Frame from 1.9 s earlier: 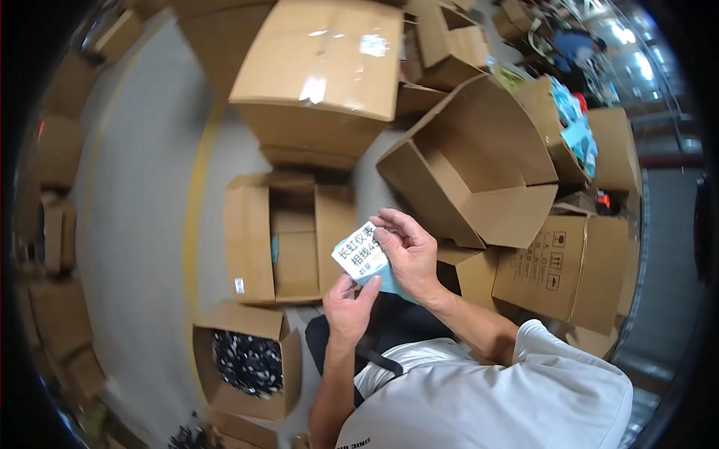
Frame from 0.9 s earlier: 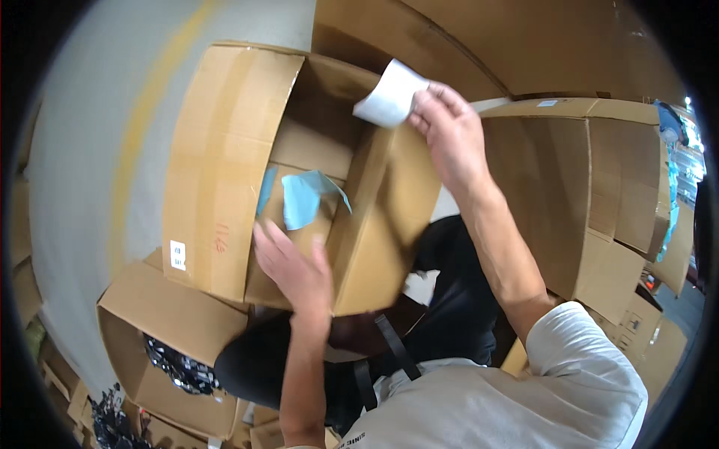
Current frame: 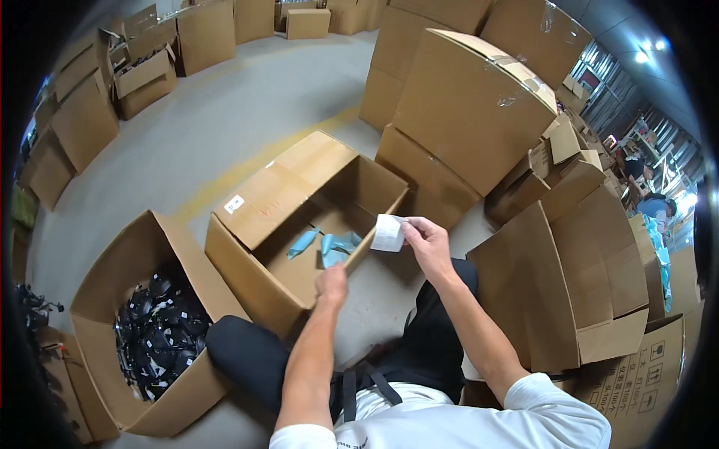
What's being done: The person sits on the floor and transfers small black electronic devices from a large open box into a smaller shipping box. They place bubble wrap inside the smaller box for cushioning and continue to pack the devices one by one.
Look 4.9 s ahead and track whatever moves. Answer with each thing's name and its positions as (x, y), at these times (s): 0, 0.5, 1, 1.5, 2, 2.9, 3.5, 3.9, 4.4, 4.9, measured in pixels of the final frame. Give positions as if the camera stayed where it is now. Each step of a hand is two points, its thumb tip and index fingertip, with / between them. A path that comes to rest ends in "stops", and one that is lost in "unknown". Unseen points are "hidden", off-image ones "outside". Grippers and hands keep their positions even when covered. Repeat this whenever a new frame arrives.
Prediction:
white handwritten label: (389, 232) (374, 253) (339, 258) (301, 193) (299, 198) (306, 191) stops
blue label backing paper: (338, 247) (335, 266) (329, 263) stops
smaller cardboard shipping box: (309, 224) (314, 254) (314, 254) (305, 254) (302, 256) (307, 253) (314, 252) stops
black electronic device with cable: hidden hidden hidden hidden hidden (159, 310) (184, 275) (293, 289) (301, 298) (301, 304)
small white sticker: hidden hidden hidden hidden hidden hidden hidden (294, 282) (302, 293) (301, 301)
left hand: (338, 270)/(339, 273) (356, 282)/(367, 280) (334, 267)/(335, 262) (286, 246)/(289, 263) (282, 243)/(278, 247) (161, 320)/(140, 323) (198, 295)/(163, 256) (296, 311)/(283, 290) (298, 306)/(290, 294) (296, 310)/(292, 301)
right hand: (404, 225)/(398, 223) (382, 253)/(390, 243) (355, 250)/(353, 245) (306, 190)/(310, 192) (302, 196)/(312, 190) (340, 307)/(342, 302) (268, 275)/(256, 263) (313, 302)/(302, 282) (320, 316)/(307, 296) (317, 325)/(309, 302)

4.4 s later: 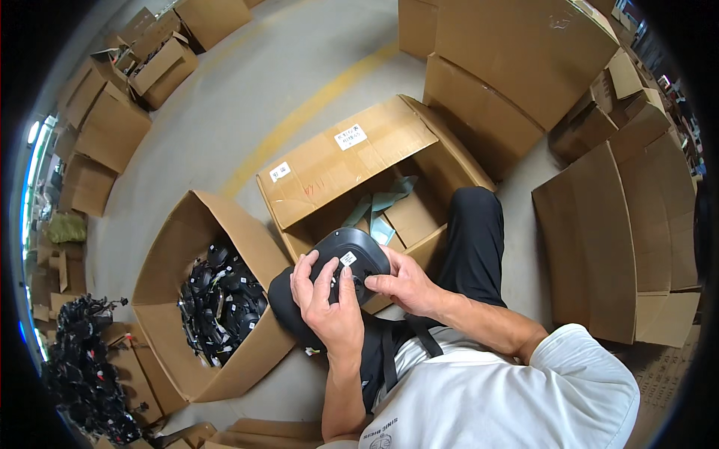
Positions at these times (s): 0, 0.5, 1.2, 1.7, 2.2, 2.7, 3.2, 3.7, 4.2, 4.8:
black electronic device with cable: (347, 264) (348, 269) (352, 272) (358, 275) (356, 282) (357, 289) (357, 294) (362, 298) (364, 301) (364, 304)
small white sticker: (348, 258) (348, 266) (354, 271) (364, 268) (359, 280) (357, 287) (354, 294) (355, 300) (356, 305) (350, 335)
left hand: (345, 273)/(334, 261) (343, 276)/(338, 268) (349, 276)/(345, 272) (357, 276)/(352, 272) (352, 288)/(343, 282) (352, 295)/(346, 294) (350, 300)/(343, 295) (351, 307)/(349, 306) (356, 311)/(351, 308) (345, 333)/(343, 338)
right hand: (368, 283)/(356, 258) (366, 291)/(359, 264) (368, 298)/(364, 262) (376, 295)/(371, 262) (376, 302)/(372, 269) (371, 308)/(366, 271) (372, 317)/(370, 275) (377, 324)/(373, 279) (381, 321)/(375, 280) (380, 309)/(370, 273)

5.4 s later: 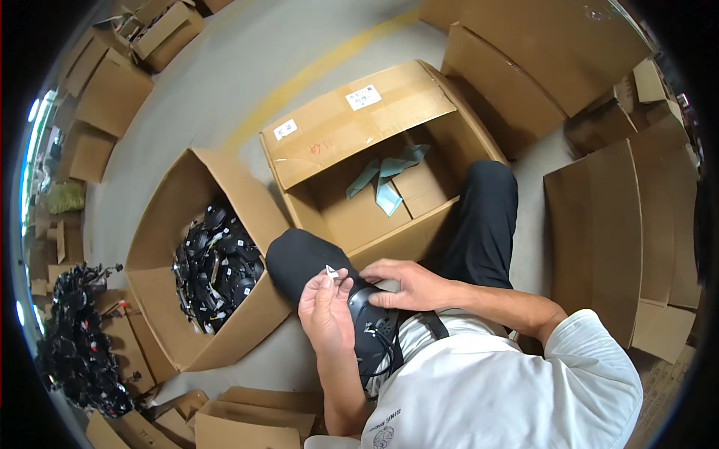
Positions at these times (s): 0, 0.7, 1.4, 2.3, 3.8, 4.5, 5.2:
black electronic device with cable: (372, 318) (390, 283) hidden hidden hidden hidden (454, 262)
small white sticker: (331, 272) (370, 267) (359, 227) (345, 114) (362, 101) hidden hidden
left hand: (324, 280)/(328, 276) (353, 278)/(354, 273) (352, 232)/(349, 229) (343, 113)/(343, 116) (397, 201)/(386, 193) (373, 218)/(367, 209) (308, 277)/(302, 272)
right hand: (376, 303)/(364, 276) (373, 263)/(375, 271) (373, 202)/(376, 198) (390, 137)/(387, 145) (397, 157)/(395, 167) (425, 286)/(423, 283) (454, 236)/(449, 243)

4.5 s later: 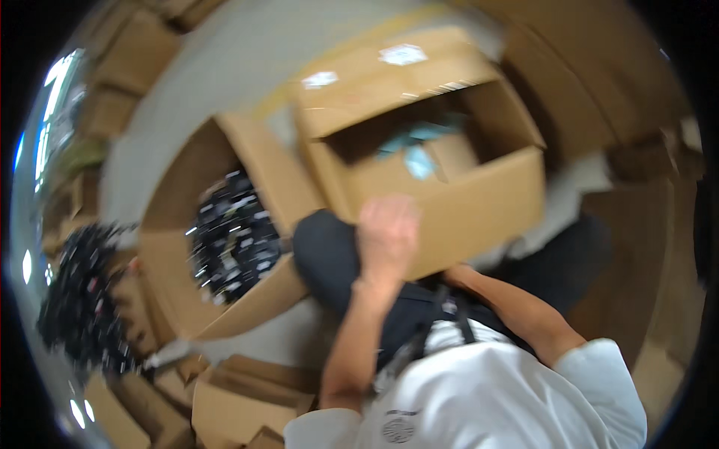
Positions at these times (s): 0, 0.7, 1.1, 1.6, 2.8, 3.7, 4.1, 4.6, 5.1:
black electronic device with cable: hidden (487, 271) (463, 302) (226, 263) hidden hidden hidden hidden hidden
bubble wrap sheet: hidden hidden hidden hidden hidden (124, 440) (160, 426) (136, 442) hidden
bubble wrap sheets: hidden hidden hidden hidden hidden (124, 440) (160, 426) (136, 442) hidden
left hand: (418, 213)/(413, 202) (339, 268)/(334, 263) (291, 306)/(287, 303) (333, 272)/(324, 263) (412, 358)/(381, 344) (123, 448)/(127, 448) (171, 427)/(165, 430) outside unknown
right hand: (447, 282)/(445, 278) (494, 246)/(487, 251) (487, 266)/(476, 275) (253, 233)/(246, 234) (607, 284)/(604, 277) (234, 268)/(253, 289) (120, 316)/(123, 323) (134, 327)/(138, 336) (546, 200)/(566, 201)

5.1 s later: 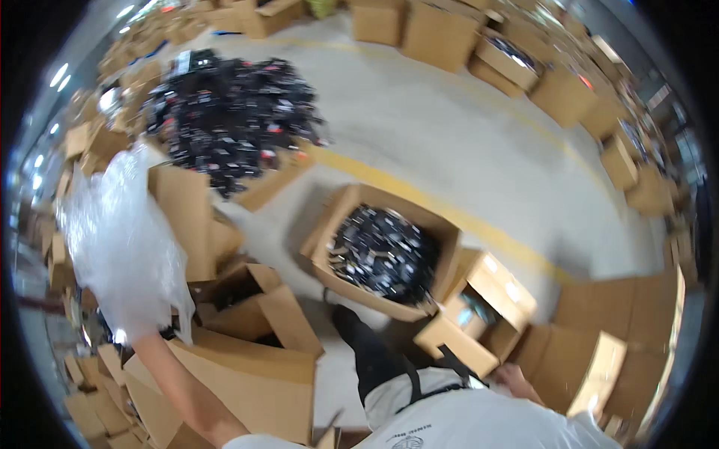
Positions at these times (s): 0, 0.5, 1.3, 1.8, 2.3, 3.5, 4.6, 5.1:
smaller cardboard shipping box: (476, 314) (476, 314) (476, 314) (476, 314) (476, 314) (476, 305) (485, 295) (484, 302)
bubble wrap sheet: (124, 241) (333, 334) (371, 348) (395, 356) hidden hidden (354, 326) (403, 353)
bubble wrap sheets: (124, 241) (341, 333) (358, 334) (366, 334) stops
left hand: (130, 269)/(133, 263) (325, 339)/(315, 338) (356, 330)/(351, 323) (420, 315)/(418, 308) (480, 305)/(481, 298) (502, 268)/(494, 260) (381, 330)/(380, 329) (408, 360)/(408, 356)
right hand: (498, 373)/(499, 377) (490, 377)/(489, 375) (482, 362)/(485, 358) (518, 402)/(537, 405) (537, 409)/(550, 414) (506, 349)/(508, 348) (509, 350)/(515, 348) (427, 375)/(421, 361)

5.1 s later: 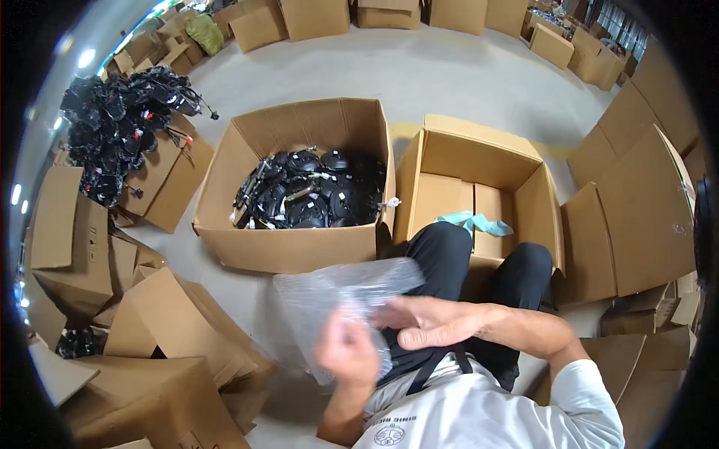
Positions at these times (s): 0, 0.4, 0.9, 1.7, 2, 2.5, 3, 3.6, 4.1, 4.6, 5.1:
bubble wrap sheet: (343, 309) (487, 195) (475, 204) (458, 225) (461, 219) (455, 199) stops
black electronic device with cable: hidden hidden hidden hidden hidden (317, 198) (344, 186) (482, 159) (463, 161) (473, 146) (491, 149)
black electronic device with cable: hidden hidden hidden hidden hidden hidden hidden (339, 199) (326, 180) (452, 171) (474, 149)
left hand: (351, 315)/(349, 307) (477, 257)/(463, 213) (457, 218)/(457, 192) (420, 241)/(426, 218) (429, 223)/(427, 212) (330, 199)/(321, 194) (345, 193)/(335, 189) (352, 189)/(340, 181) (328, 178)/(326, 174) (444, 182)/(438, 167) (464, 154)/(458, 145)
right hand: (405, 329)/(382, 307) (532, 166)/(520, 145) (511, 194)/(514, 193) (487, 258)/(495, 231) (490, 254)/(498, 229) (513, 262)/(513, 257) (464, 180)/(457, 183) (495, 154)/(487, 156) (477, 162)/(475, 153) (486, 163)/(487, 152) (513, 163)/(540, 131)

